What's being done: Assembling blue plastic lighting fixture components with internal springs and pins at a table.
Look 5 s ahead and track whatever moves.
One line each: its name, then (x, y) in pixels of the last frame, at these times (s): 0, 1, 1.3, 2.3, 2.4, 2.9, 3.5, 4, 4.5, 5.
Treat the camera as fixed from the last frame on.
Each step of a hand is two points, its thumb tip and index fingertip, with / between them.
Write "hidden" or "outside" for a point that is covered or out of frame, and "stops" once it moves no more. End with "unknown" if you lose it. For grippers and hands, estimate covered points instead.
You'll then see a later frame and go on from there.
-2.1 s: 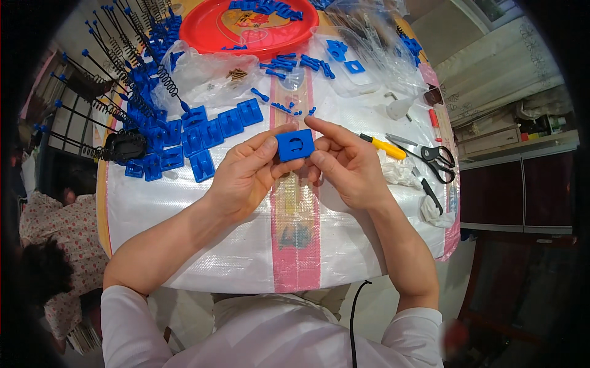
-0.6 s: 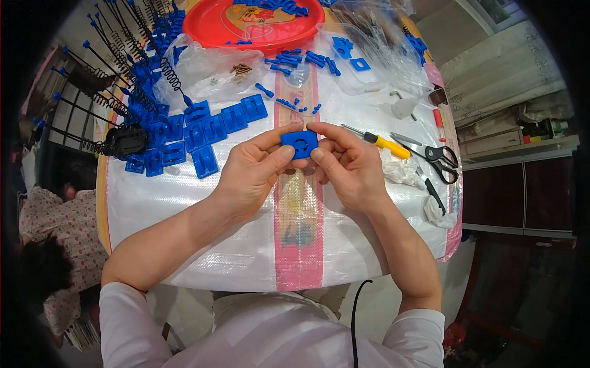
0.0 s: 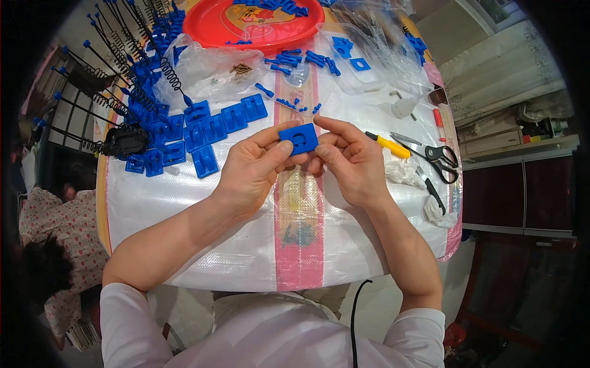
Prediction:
blue rectangular plastic base: (299, 139) (303, 149) (303, 149) (304, 148) (305, 149) (301, 144) (301, 145) (306, 146) stops
left hand: (289, 142)/(301, 124) (296, 150)/(305, 135) (297, 152)/(303, 135) (291, 140)/(310, 140) (290, 140)/(308, 138) (285, 138)/(302, 128) (282, 140)/(300, 129) (293, 150)/(305, 137) (296, 155)/(308, 135) (298, 158)/(310, 139)
right hand: (318, 147)/(314, 121) (318, 143)/(315, 139) (317, 143)/(313, 141) (322, 137)/(315, 143) (323, 137)/(316, 143) (332, 128)/(314, 135) (331, 135)/(324, 139) (320, 146)/(315, 137) (319, 143)/(312, 139) (318, 144)/(312, 142)

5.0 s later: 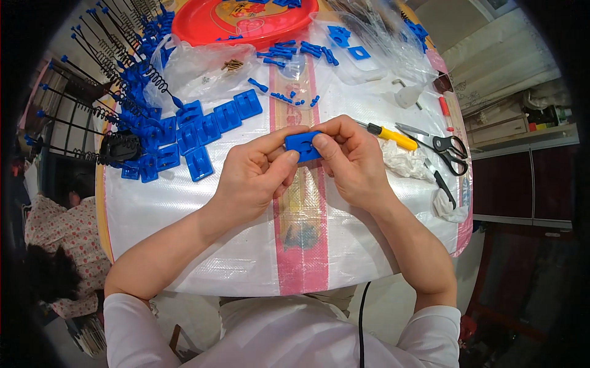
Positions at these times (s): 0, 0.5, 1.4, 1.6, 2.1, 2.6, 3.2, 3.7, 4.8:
blue rectangular plastic base: (303, 146) (304, 146) (300, 134) (301, 138) (304, 156) (292, 140) (294, 142) (291, 141) (302, 146)
left hand: (296, 156)/(309, 134) (297, 156)/(309, 132) (290, 146)/(299, 120) (291, 148)/(299, 122) (300, 165)/(306, 144) (287, 149)/(290, 135) (277, 142)/(293, 130) (287, 146)/(292, 133) (291, 153)/(290, 133)
right hand: (317, 139)/(312, 137) (318, 140)/(312, 137) (318, 138)/(317, 134) (316, 143)/(316, 138) (314, 145)/(312, 140) (310, 145)/(304, 135) (312, 148)/(306, 142) (316, 139)/(304, 141) (314, 155)/(318, 138)

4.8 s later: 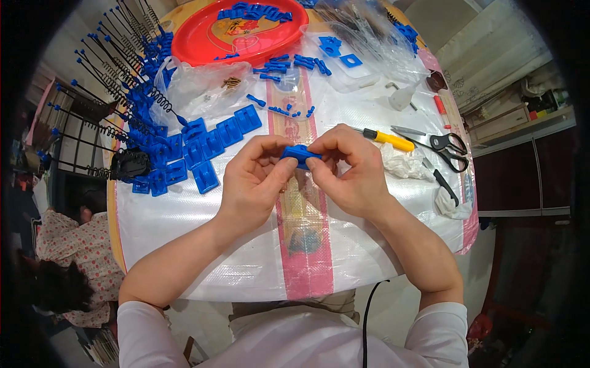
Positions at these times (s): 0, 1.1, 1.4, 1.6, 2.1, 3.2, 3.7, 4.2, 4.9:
blue rectangular plastic base: (301, 155) (295, 152) (297, 149) (298, 146) (296, 147) (307, 161) (310, 172) (308, 177) (309, 177)
left hand: (290, 163)/(289, 145) (282, 161)/(276, 156) (284, 159)/(276, 154) (285, 155)/(278, 149) (286, 153)/(278, 150) (294, 162)/(288, 156) (296, 174)/(298, 185) (297, 174)/(294, 192) (298, 174)/(297, 190)
right hand: (312, 163)/(314, 148) (312, 159)/(315, 151) (313, 156)/(319, 150) (314, 153)/(320, 147) (313, 155)/(317, 147) (320, 171)/(328, 166) (320, 172)/(332, 179) (317, 170)/(328, 182) (318, 172)/(326, 183)

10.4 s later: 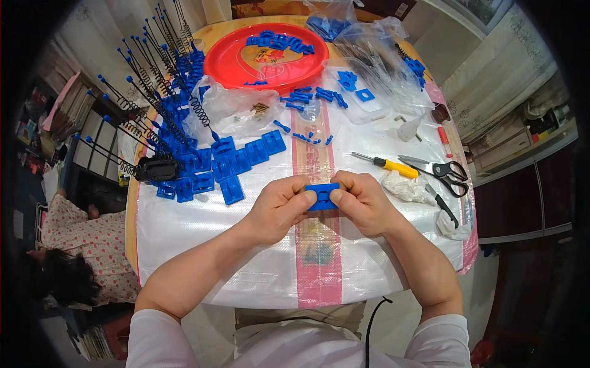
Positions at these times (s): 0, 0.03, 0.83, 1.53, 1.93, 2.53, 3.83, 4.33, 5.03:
left hand: (314, 192)/(309, 207) (314, 192)/(309, 207) (316, 192)/(311, 207) (316, 192)/(314, 207) (315, 192)/(314, 208) (314, 194)/(315, 207) (315, 194)/(314, 208) (313, 193)/(324, 199) (315, 193)/(315, 208)

